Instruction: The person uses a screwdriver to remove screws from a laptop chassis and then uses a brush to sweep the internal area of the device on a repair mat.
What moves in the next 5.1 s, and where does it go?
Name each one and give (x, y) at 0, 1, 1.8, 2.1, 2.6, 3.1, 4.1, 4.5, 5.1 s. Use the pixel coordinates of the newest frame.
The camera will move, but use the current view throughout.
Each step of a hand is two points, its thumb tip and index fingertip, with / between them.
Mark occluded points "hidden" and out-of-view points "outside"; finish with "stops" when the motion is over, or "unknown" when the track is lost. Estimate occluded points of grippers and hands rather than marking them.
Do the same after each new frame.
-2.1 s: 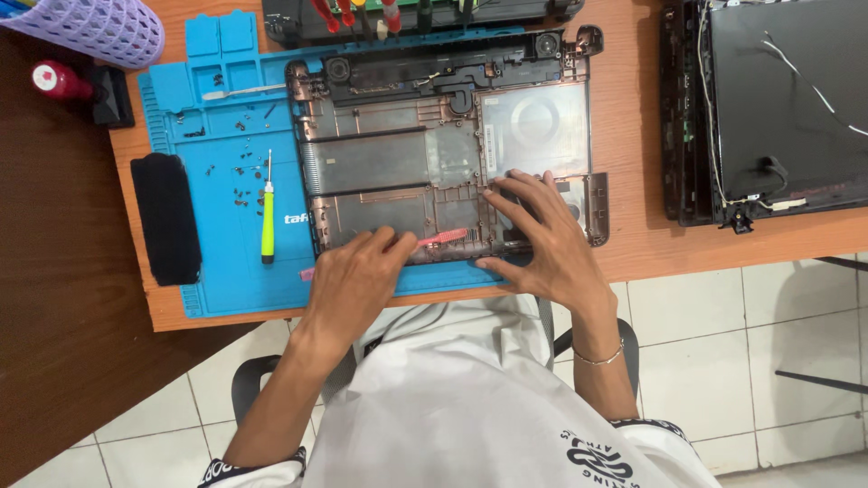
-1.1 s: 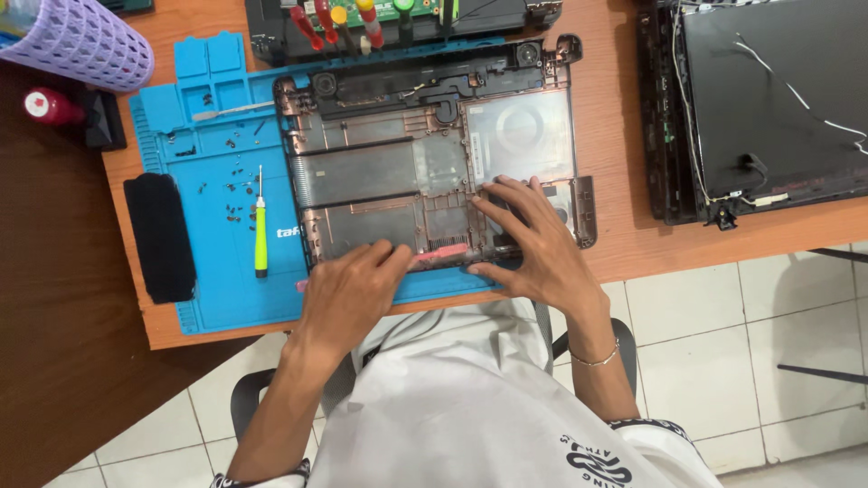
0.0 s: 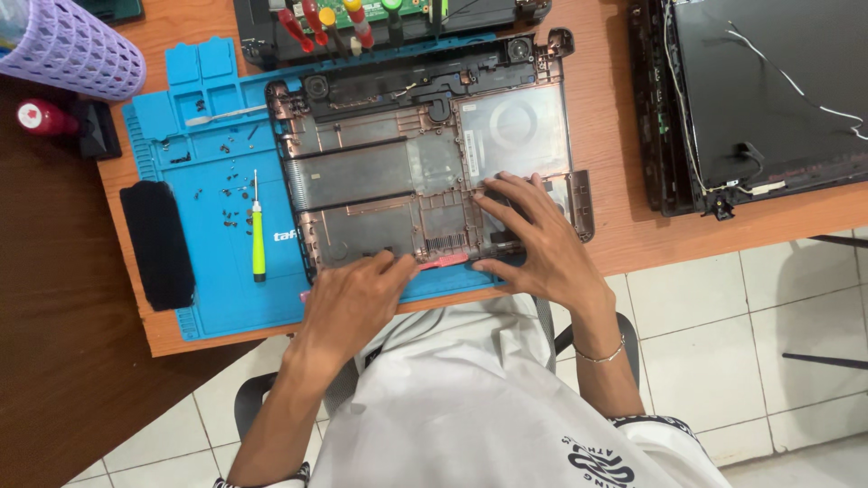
pink toothbrush: (423, 266) (429, 255) (421, 257) (423, 265) (431, 264) (405, 273) (387, 268) (369, 276) (393, 256)
left hand: (401, 275)/(400, 272) (415, 263)/(404, 263) (407, 263)/(393, 267) (404, 273)/(395, 274) (415, 272)/(409, 269) (385, 282)/(384, 277) (375, 274)/(364, 275) (356, 282)/(349, 286) (373, 267)/(367, 269)
right hand: (474, 273)/(475, 198) (486, 270)/(487, 197) stops

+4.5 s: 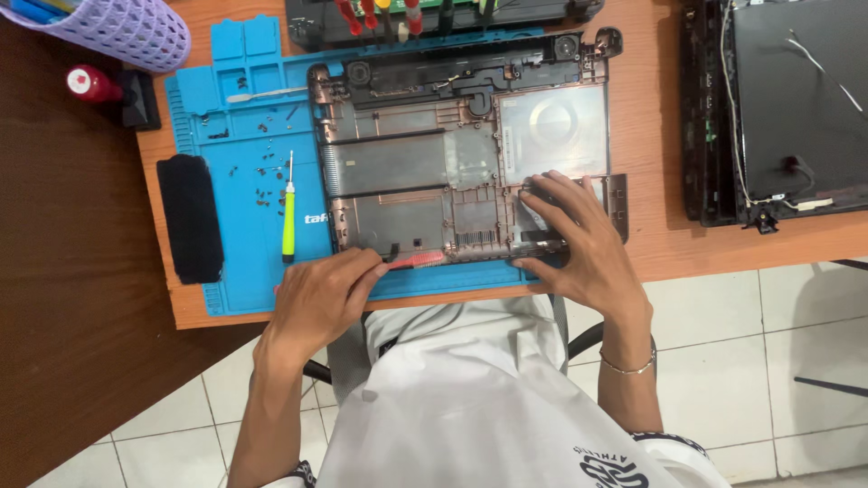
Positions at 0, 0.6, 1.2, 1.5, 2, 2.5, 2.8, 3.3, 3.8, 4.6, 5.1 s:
pink toothbrush: (396, 264) (421, 246) (431, 250) (444, 245) (450, 246) (459, 246) (474, 238) (471, 236) (479, 242) (473, 214) (486, 215)
left hand: (383, 269)/(375, 272) (401, 256)/(395, 257) (408, 257)/(402, 261) (428, 251)/(415, 254) (435, 248)/(423, 255) (442, 249)/(429, 254) (437, 251)/(448, 242) (451, 244)/(442, 243) (459, 247)/(450, 247) (459, 220)/(445, 217) (458, 220)/(459, 216)
right hand: (518, 267)/(524, 196) (518, 268)/(524, 194) (518, 266)/(525, 194) (519, 267)/(525, 194) (515, 269)/(523, 197) (516, 270)/(524, 198) (515, 270)/(525, 197) (516, 271)/(526, 199) (519, 269)/(530, 195) (530, 270)/(554, 186) (530, 271)/(556, 185)

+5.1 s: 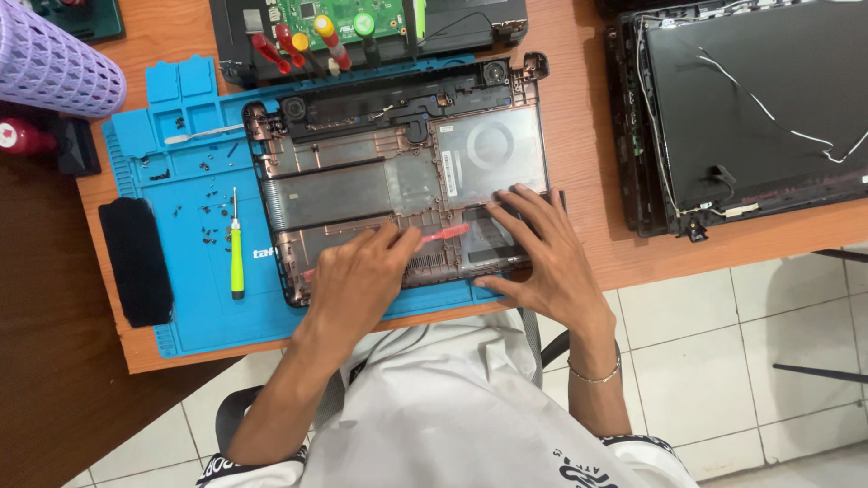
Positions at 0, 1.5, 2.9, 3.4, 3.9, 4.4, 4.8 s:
pink toothbrush: (427, 239) (409, 229) (432, 235) (432, 242) (435, 252) (431, 264) (424, 268)
left hand: (400, 247)/(401, 243) (401, 237)/(383, 242) (411, 250)/(405, 251) (415, 252)/(404, 258) (405, 261)/(406, 259) (402, 276)/(403, 272) (404, 279)/(394, 278)
right hand: (476, 289)/(489, 205) (476, 288)/(488, 207) (477, 289)/(490, 209) (479, 288)/(494, 210) (485, 288)/(503, 212) stops

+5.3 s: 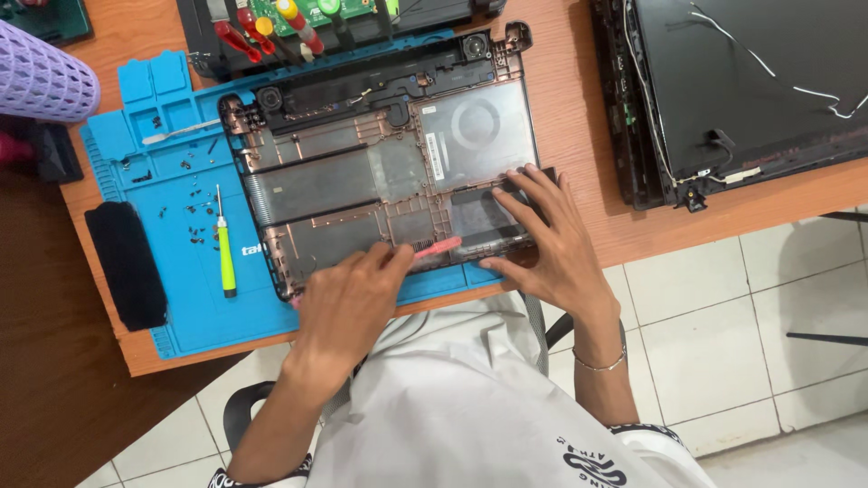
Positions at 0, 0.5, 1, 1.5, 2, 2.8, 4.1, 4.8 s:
pink toothbrush: (419, 255) (417, 237) (424, 268) (432, 254) (435, 257) (424, 261) (439, 249) (443, 253)
left hand: (385, 274)/(392, 263) (387, 251)/(389, 249) (405, 284)/(394, 280) (416, 263)/(406, 263) (414, 265)/(408, 265) (411, 267)/(397, 267) (425, 251)/(411, 254) (428, 255)/(414, 257)
right hand: (482, 266)/(496, 191) (482, 267)/(495, 191) (482, 268)/(497, 191) (498, 269)/(510, 206) (508, 261)/(514, 228) stops

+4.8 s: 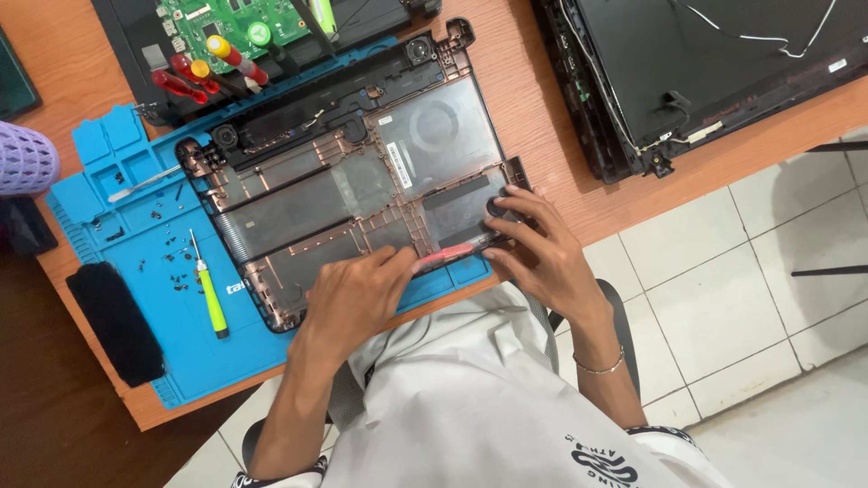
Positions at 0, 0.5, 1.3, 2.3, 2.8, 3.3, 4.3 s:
pink toothbrush: (425, 260) (421, 256) (426, 253) (418, 257) (435, 254) (430, 253) (453, 251)
left hand: (410, 265)/(396, 270) (412, 263)/(396, 267) (415, 263)/(399, 267) (407, 266)/(392, 269) (422, 262)/(405, 269) (417, 265)/(402, 267) (438, 260)/(424, 264)
right hand: (486, 256)/(488, 223) (486, 259)/(489, 224) (486, 258)/(488, 225) (491, 256)/(491, 224) (504, 251)/(504, 235) (500, 242)/(501, 226) (506, 238)/(512, 222)

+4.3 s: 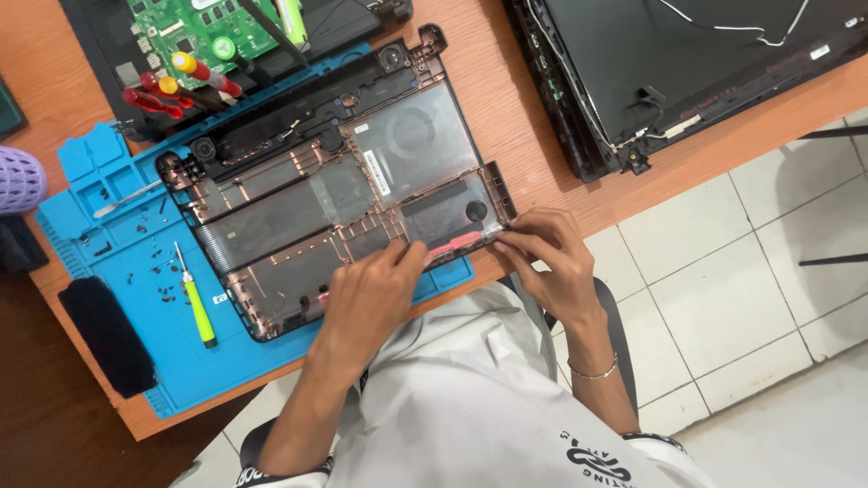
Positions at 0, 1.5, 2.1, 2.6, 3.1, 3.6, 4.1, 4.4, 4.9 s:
pink toothbrush: (435, 252) (454, 243) (456, 246) (456, 248) (443, 250) (430, 255) (416, 260) (419, 258) (432, 253)
left hand: (421, 262)/(406, 267) (427, 275)/(433, 253) (427, 276)/(433, 254) (423, 279)/(432, 258) (414, 274)/(424, 260) (409, 270)/(411, 264) (400, 272)/(395, 271) (404, 273)/(398, 271) (416, 267)/(402, 271)
right hand: (487, 237)/(491, 221) (509, 238)/(511, 229) stops

